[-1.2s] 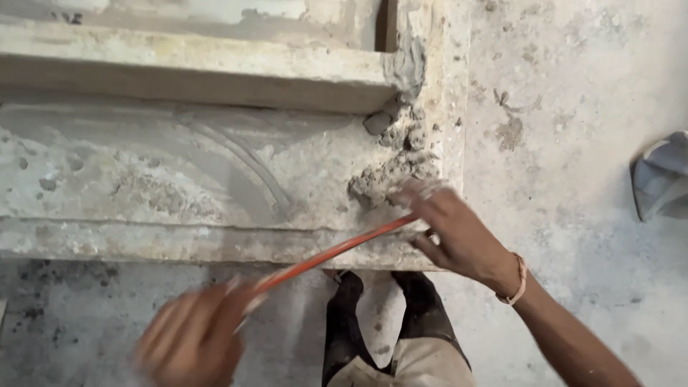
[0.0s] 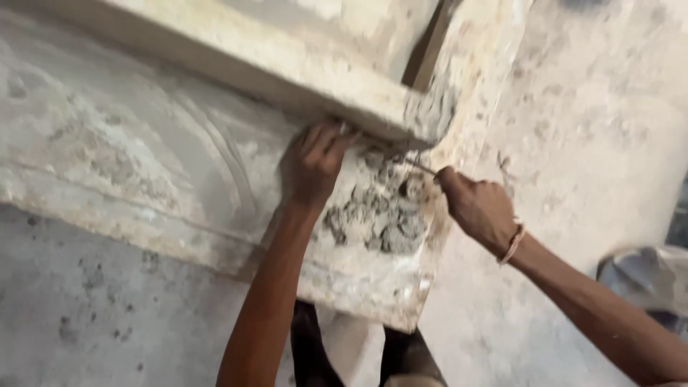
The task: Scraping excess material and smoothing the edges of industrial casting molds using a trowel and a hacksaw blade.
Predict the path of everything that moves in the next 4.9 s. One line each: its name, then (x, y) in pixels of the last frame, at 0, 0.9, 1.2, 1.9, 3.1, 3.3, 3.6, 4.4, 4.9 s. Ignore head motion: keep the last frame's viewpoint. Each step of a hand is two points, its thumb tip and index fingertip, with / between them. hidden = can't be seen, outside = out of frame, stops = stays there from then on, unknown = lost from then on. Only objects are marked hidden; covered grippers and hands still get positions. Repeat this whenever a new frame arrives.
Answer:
orange hacksaw blade: (404, 158) (404, 153) (401, 158) (400, 155) (394, 146) (394, 156) (402, 158) (419, 144) (409, 147)
left hand: (338, 139)/(349, 133) (355, 145)/(362, 136) (348, 153)/(359, 143) (351, 150)/(359, 140) (335, 150)/(349, 140) (338, 153)/(349, 143) (338, 154)/(352, 144) (355, 132)/(363, 126) (341, 131)/(344, 125)
right hand: (451, 184)/(448, 183) (455, 176)/(454, 174) (451, 183)/(449, 176) (437, 181)/(444, 178) (443, 175)/(446, 178) (435, 186)/(440, 184) (454, 186)/(450, 183) (483, 171)/(482, 176) (481, 176)/(476, 179)

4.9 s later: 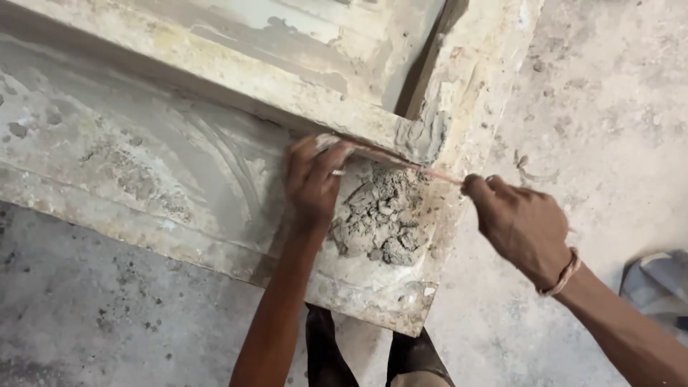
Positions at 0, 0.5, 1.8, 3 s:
orange hacksaw blade: (409, 164) (402, 173) (436, 182) (411, 159)
left hand: (340, 151)/(342, 146) (330, 170)/(341, 157) (374, 172)/(381, 165) (354, 148)/(358, 147)
right hand: (482, 192)/(477, 194) (467, 215)/(445, 188) (490, 210)/(462, 187) (481, 187)/(460, 175)

